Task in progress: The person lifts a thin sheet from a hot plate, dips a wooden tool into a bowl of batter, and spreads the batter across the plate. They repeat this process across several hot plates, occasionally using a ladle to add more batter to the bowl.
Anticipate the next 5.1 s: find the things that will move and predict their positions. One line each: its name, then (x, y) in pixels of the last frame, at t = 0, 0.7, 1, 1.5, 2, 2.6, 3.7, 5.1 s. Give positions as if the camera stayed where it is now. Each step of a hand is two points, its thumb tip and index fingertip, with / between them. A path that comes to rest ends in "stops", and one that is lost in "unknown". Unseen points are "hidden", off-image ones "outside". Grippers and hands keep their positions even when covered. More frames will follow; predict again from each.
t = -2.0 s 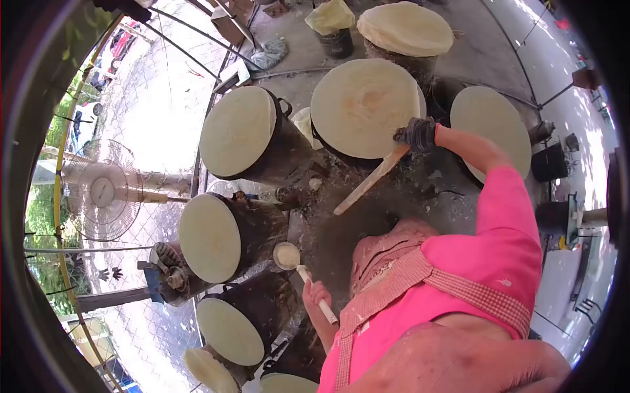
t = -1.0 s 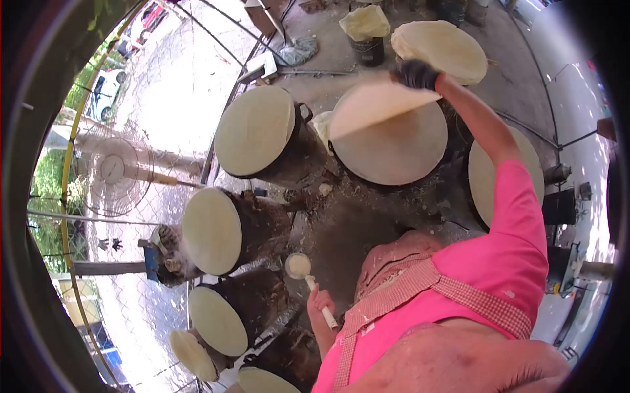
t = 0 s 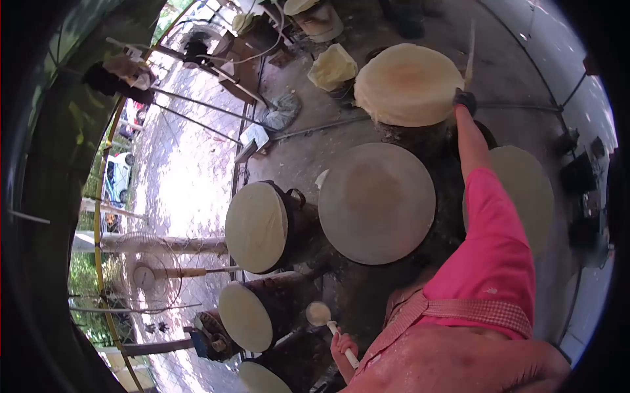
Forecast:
long wooden spreader: (471, 55) (315, 380) outside outside outside outside (395, 192) (377, 205)
ladle with pale handle: (334, 330) outside outside outside hidden outside (336, 197) (324, 284)
left hand: (334, 334)/(336, 329) outside outside outside unknown
right hand: (456, 88)/(461, 95) (331, 352)/(330, 350) outside outside outside (401, 381)/(398, 375) (424, 238)/(427, 226) (414, 221)/(413, 209)

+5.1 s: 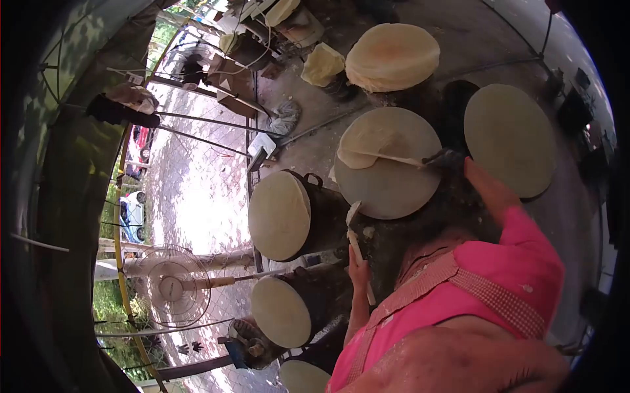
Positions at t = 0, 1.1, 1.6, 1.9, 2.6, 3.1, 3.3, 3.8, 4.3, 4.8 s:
long wooden spreader: (389, 157) (383, 183) (405, 183) (372, 188) (404, 234) (428, 205) (417, 207) (421, 203) (417, 126) (431, 142)
ladle with pale handle: (355, 246) (367, 289) (375, 302) (376, 309) (362, 321) (363, 333) (372, 325) (375, 311) (389, 294) (373, 306)
left hand: (365, 261)/(349, 244) (381, 295)/(371, 290) (389, 306)/(380, 303) (390, 312)/(381, 309) (371, 330)/(366, 324) (371, 344)/(368, 337) (380, 336)/(378, 337) (384, 321)/(381, 324) (397, 306)/(392, 315) (382, 317)/(378, 323)
right hand: (426, 162)/(422, 154) (426, 155)/(420, 158) (424, 145)/(414, 149) (412, 149)/(408, 150) (451, 245)/(451, 239) (448, 232)/(450, 227) (440, 222)/(441, 217) (456, 220)/(455, 212) (457, 167)/(455, 163) (447, 183)/(446, 180)

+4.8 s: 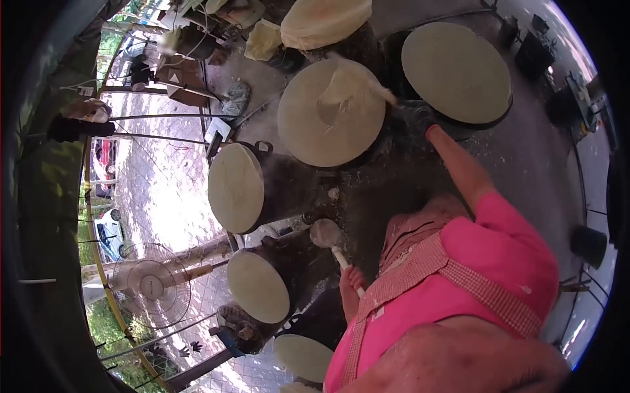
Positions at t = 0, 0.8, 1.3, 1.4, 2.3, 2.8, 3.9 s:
long wooden spreader: (366, 81) (355, 110) (366, 127) (362, 138) (466, 85) (513, 62) (493, 58)
ladle with pale handle: (340, 257) (329, 240) (326, 161) (332, 158) (406, 190) (483, 50) (475, 49)
left hand: (352, 268)/(349, 275) (333, 242)/(331, 252) (333, 158)/(331, 165) (340, 157)/(338, 163) (407, 191)/(405, 204) (484, 49)/(483, 54) (480, 49)/(477, 51)
right hand: (390, 118)/(390, 116) (400, 110)/(395, 103) (419, 144)/(418, 135) (419, 154)/(419, 145) (492, 121)/(493, 108) (531, 104)/(527, 98) (515, 99)/(512, 93)

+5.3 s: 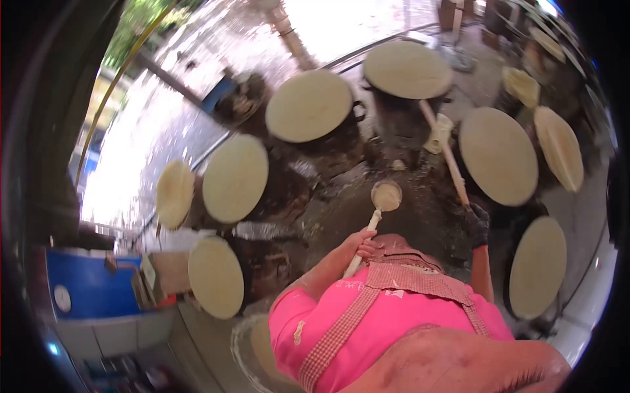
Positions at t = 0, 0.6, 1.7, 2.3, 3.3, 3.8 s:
long wooden spreader: (445, 152) (274, 208) (252, 303) (159, 314) (169, 155) (215, 313)
ladle with pale handle: (374, 221) (320, 279) (309, 322) (291, 331) (248, 303) (276, 356)
thin round pancake sheet: (216, 276) (216, 276) (213, 280) (181, 278) (175, 194) (175, 194)
left hand: (374, 231)/(377, 227) (325, 281)/(325, 279) (319, 324)/(321, 326) (299, 329)/(299, 329) (253, 307)/(251, 301) (280, 355)/(277, 353)
right hand: (468, 210)/(468, 205) (318, 191)/(313, 187) (236, 274)/(232, 276) (158, 275)/(158, 272) (185, 171)/(192, 170) (212, 282)/(210, 280)

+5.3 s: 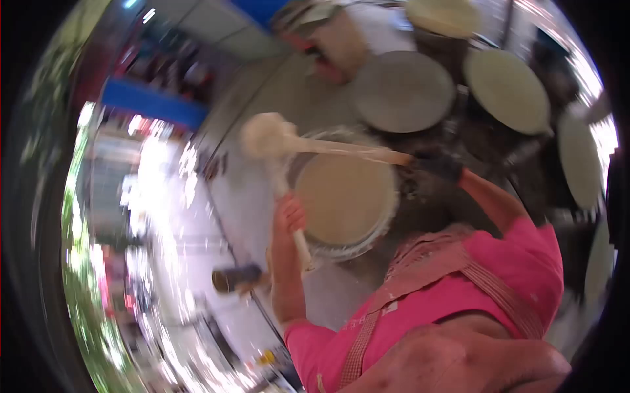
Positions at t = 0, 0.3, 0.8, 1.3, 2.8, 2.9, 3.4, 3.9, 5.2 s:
long wooden spreader: (346, 150) (420, 150) (449, 74) (418, 74) (416, 55) (396, 77) (399, 93) (404, 79) (451, 118)
ladle with pale handle: (282, 183) (380, 152) (398, 80) (373, 71) (366, 141) (366, 142) (362, 155) (365, 182) (357, 225)
left hand: (292, 192)/(287, 208) (373, 148)/(384, 145) (406, 83)/(400, 78) (380, 80)/(369, 65) (376, 157)/(361, 141) (375, 159)/(361, 145) (378, 165)/(359, 158) (380, 187)/(363, 184) (373, 234)/(358, 228)
right hand: (412, 164)/(411, 165) (464, 177)/(465, 172) (494, 111)/(491, 102) (452, 100)/(451, 95) (438, 79)/(436, 81) (435, 93)/(430, 89) (436, 91)/(430, 90) (447, 99)/(440, 97) (501, 106)/(507, 110)

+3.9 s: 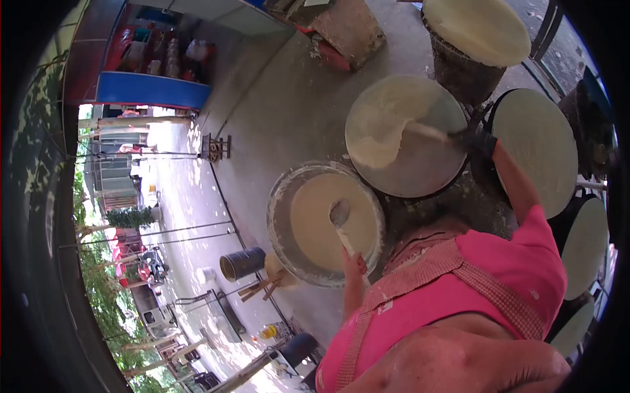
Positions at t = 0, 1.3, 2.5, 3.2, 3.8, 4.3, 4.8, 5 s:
long wooden spreader: (411, 128) (459, 179) (395, 185) (452, 166) (422, 157) (441, 150) (462, 143) (454, 163)
ladle with pale handle: (348, 244) (338, 275) (340, 287) (362, 271) (360, 271) (344, 270) (356, 236) (369, 205)
left hand: (360, 254)/(347, 243) (350, 287)/(340, 275) (341, 300)/(343, 294) (365, 283)/(359, 291) (362, 282)/(357, 289) (346, 283)/(348, 272) (359, 243)/(358, 240) (376, 208)/(369, 215)
right hand: (458, 166)/(451, 160) (521, 185)/(525, 192) (434, 213)/(435, 205) (462, 205)/(462, 197) (454, 186)/(468, 173) (463, 187)/(459, 183) (476, 184)/(478, 175) (477, 200)/(479, 190)

